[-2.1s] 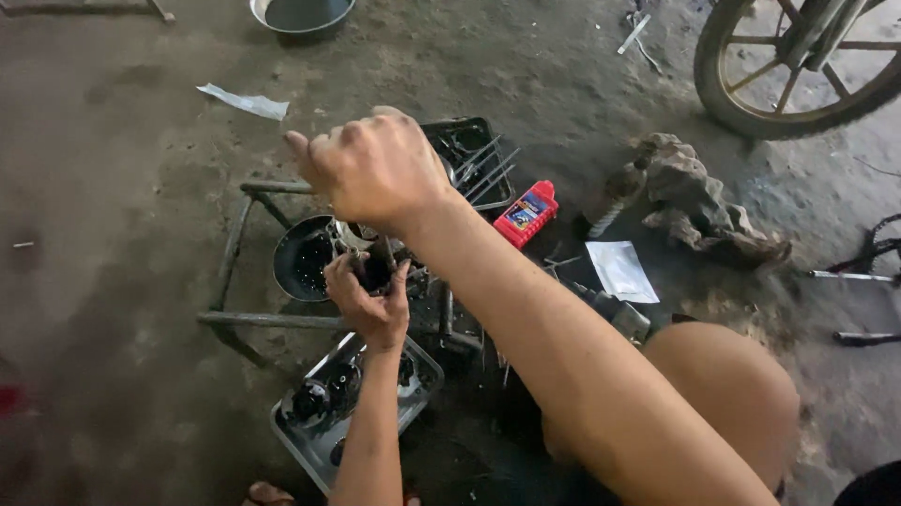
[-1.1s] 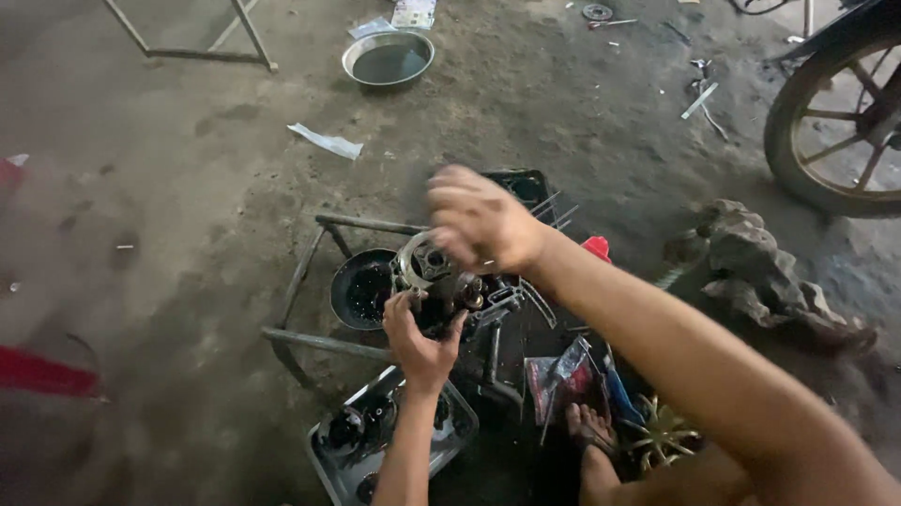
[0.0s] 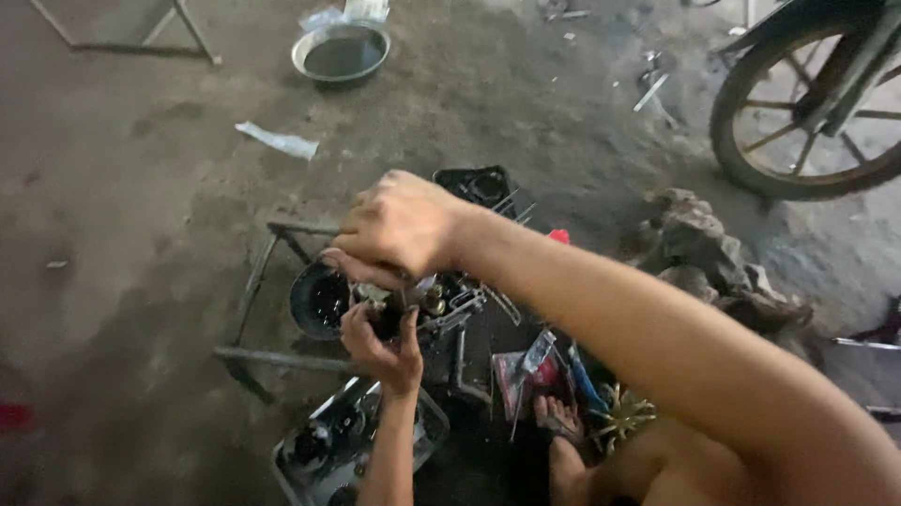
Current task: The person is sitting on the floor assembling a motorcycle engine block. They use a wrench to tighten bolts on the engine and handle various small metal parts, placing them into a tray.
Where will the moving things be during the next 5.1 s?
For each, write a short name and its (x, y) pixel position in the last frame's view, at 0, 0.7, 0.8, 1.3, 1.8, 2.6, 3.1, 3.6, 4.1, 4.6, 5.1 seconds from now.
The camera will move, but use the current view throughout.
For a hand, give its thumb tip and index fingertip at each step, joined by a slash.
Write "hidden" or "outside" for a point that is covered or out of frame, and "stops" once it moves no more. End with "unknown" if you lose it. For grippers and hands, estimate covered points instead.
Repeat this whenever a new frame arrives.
metal T-handle socket wrench: (408, 292) (389, 246) (387, 240) (374, 211) (342, 168) (386, 192) (382, 214) (373, 210) (374, 211) (351, 216) (365, 234)
left hand: (411, 307)/(370, 302) (414, 310)/(377, 303) (410, 311)/(368, 285) (383, 233)/(376, 225) (380, 234)/(369, 228) (307, 201)/(328, 200) outside/(324, 31) (222, 60)/(256, 67) (246, 40)/(238, 29) (391, 62)/(300, 45) (399, 85)/(300, 107)
right hand: (336, 262)/(372, 249) (337, 280)/(361, 269) (327, 283)/(342, 277) (332, 73)/(313, 131) (312, 75)/(317, 149) (316, 129)/(322, 125) (306, 145)/(301, 116) (304, 125)/(314, 121) (296, 126)/(310, 123) (285, 174)/(260, 133) (295, 122)/(273, 138)

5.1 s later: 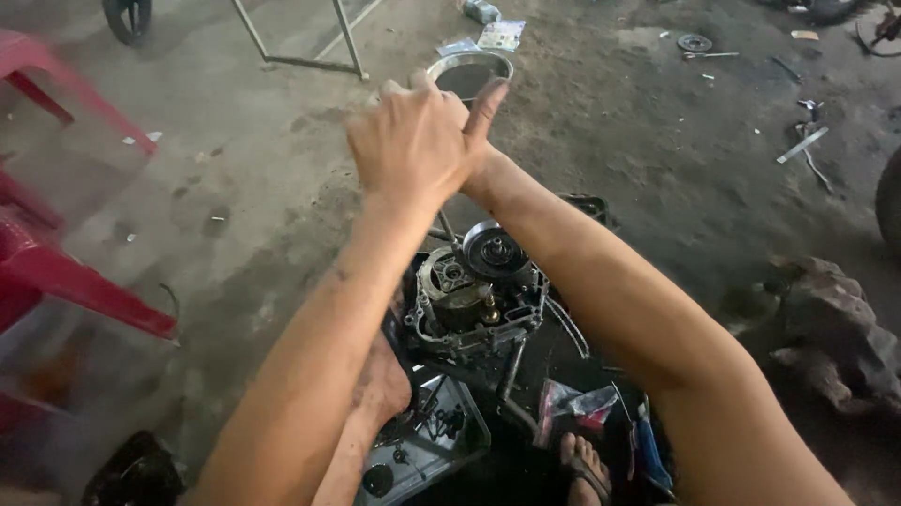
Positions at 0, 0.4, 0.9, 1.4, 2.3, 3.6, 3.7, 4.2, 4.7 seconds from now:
metal T-handle socket wrench: (445, 222) (438, 212) (440, 212) (408, 191) (424, 204) (432, 193) (426, 185) (445, 206) (452, 205)
left hand: (498, 91)/(413, 103) (484, 95)/(426, 111) (472, 104)/(438, 101) (436, 241)/(434, 211) (445, 256)/(439, 241) (456, 240)/(446, 233) (456, 242)/(441, 235) (425, 56)/(408, 47) (492, 92)/(466, 94)
right hand: (407, 117)/(389, 131) (386, 143)/(395, 130) (381, 141)/(391, 130) (350, 112)/(356, 111) (374, 138)/(386, 128) (384, 136)/(377, 128) (375, 144)/(376, 129) (420, 141)/(426, 133) (421, 150)/(431, 128)

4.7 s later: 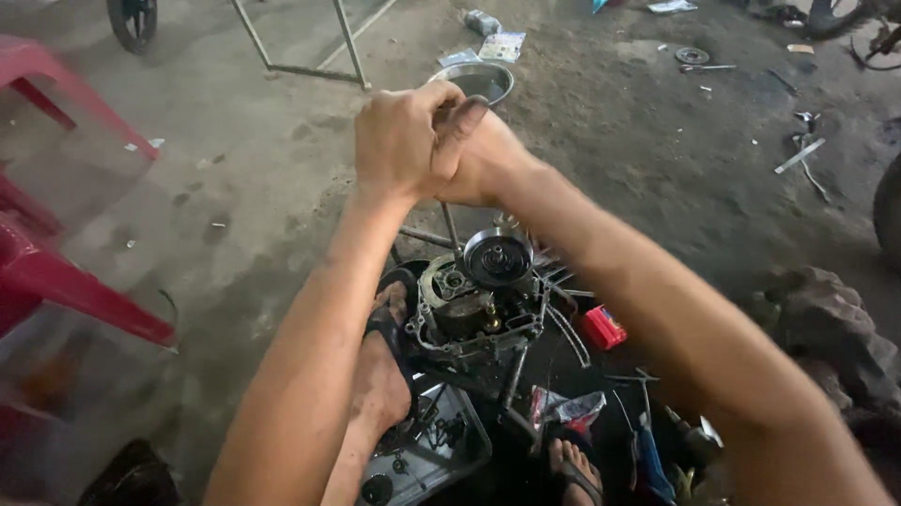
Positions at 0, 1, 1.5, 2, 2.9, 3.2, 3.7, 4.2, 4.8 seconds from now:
metal T-handle socket wrench: (448, 216) (445, 219) (447, 229) (422, 229) (418, 207) (438, 215) (447, 228) (439, 211) (450, 254)
left hand: (487, 107)/(461, 107) (452, 129)/(457, 104) (443, 130)/(452, 106) (436, 261)/(438, 253) (447, 264)/(433, 257) (407, 204)/(397, 176) (458, 62)/(429, 91) (437, 96)/(443, 84) (409, 102)/(432, 100)
right hand: (417, 161)/(428, 139) (422, 155)/(435, 155) (420, 155)/(430, 151) (351, 158)/(359, 132) (385, 158)/(362, 144) (398, 155)/(389, 128) (390, 132)/(394, 130) (403, 146)/(414, 137) (405, 131)/(414, 124)

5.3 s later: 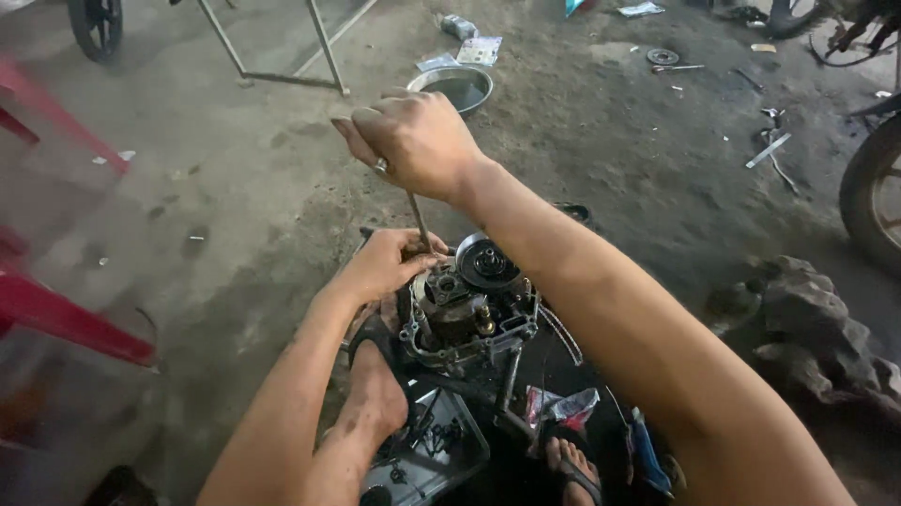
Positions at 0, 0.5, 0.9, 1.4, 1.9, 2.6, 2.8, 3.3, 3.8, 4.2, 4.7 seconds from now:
metal T-handle socket wrench: (415, 211) (421, 201) (416, 206) (421, 211) (441, 208) (357, 160) (433, 223) (423, 209) (439, 201) (433, 212) (444, 233)
left hand: (435, 262)/(442, 251) (441, 267)/(438, 254) (441, 267)/(434, 254) (437, 262)/(440, 242) (417, 47)/(407, 32) (354, 121)/(374, 132) (445, 262)/(452, 241) (452, 257)/(448, 251) (460, 253)/(435, 247) (366, 97)/(356, 78) (452, 60)/(402, 40)
right hand: (346, 131)/(379, 139) (403, 108)/(360, 131) (377, 147)/(353, 161) (377, 152)/(368, 142) (409, 147)/(417, 129) (391, 156)/(399, 146) (374, 176)/(373, 136) (374, 167)/(403, 149) (392, 145)/(395, 138) (391, 170)/(370, 146) (396, 169)/(388, 140)

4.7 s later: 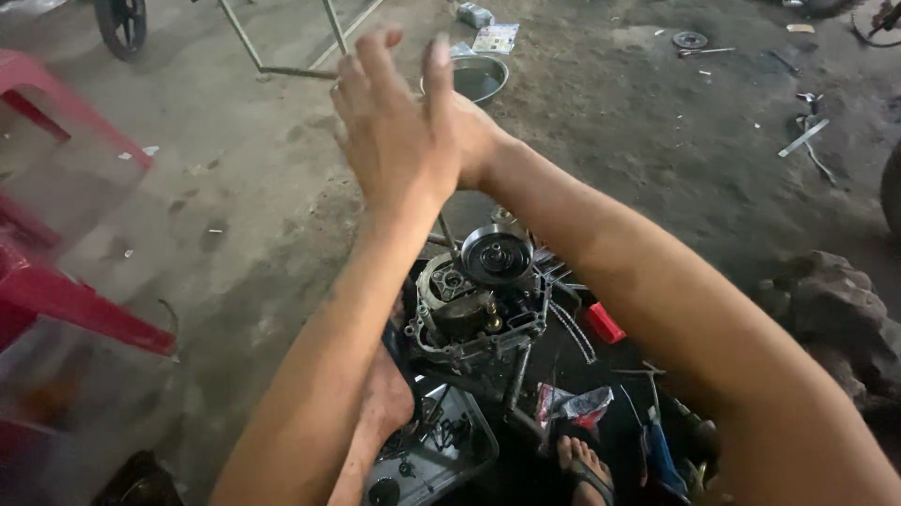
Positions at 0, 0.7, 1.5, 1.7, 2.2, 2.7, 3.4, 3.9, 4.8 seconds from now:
metal T-handle socket wrench: (445, 229) (443, 227) (441, 220) (442, 221) (422, 209) (411, 202) (423, 217) (442, 212) (444, 211)
left hand: (441, 48)/(392, 29) (485, 69)/(425, 97) (497, 107)/(444, 95) (483, 117)/(448, 105) (449, 260)/(451, 249) (447, 266)/(431, 255) (437, 275)/(444, 246) (421, 59)/(408, 31) (471, 110)/(442, 104)
right hand: (394, 164)/(386, 134) (389, 112)/(398, 123) (390, 144)/(403, 135) (391, 140)/(407, 131) (346, 126)/(371, 128) (367, 116)/(332, 142) (369, 147)/(367, 141) (421, 142)/(429, 130) (423, 156)/(427, 139)

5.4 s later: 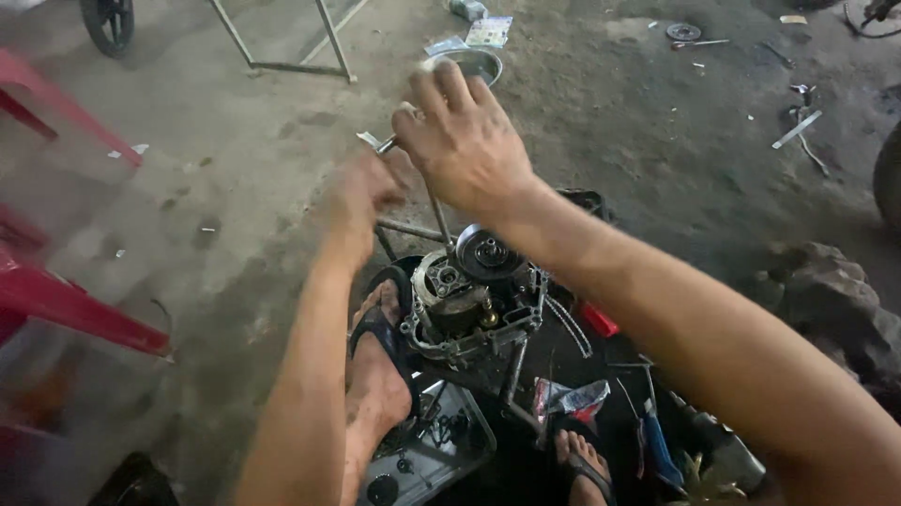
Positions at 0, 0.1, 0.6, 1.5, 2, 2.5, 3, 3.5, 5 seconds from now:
metal T-handle socket wrench: (436, 211) (439, 229) (406, 192) (429, 203) (430, 209) (423, 234) (462, 431) outside outside
round black metal engine part: hidden hidden hidden hidden hidden hidden outside (338, 441) (347, 457)
left hand: (394, 178)/(406, 169) (448, 269)/(457, 239) (433, 261)/(430, 252) (420, 45)/(455, 91) (402, 84)/(420, 93) (378, 78)/(406, 92) (268, 361)/(268, 330) (324, 455)/(323, 441) (347, 453)/(341, 451)
right hand: (398, 151)/(398, 122) (407, 147)/(396, 123) (381, 148)/(361, 118) (429, 136)/(432, 134) (416, 148)/(420, 141) (410, 146)/(399, 113) (420, 270)/(437, 265) outside (391, 432)/(382, 429)

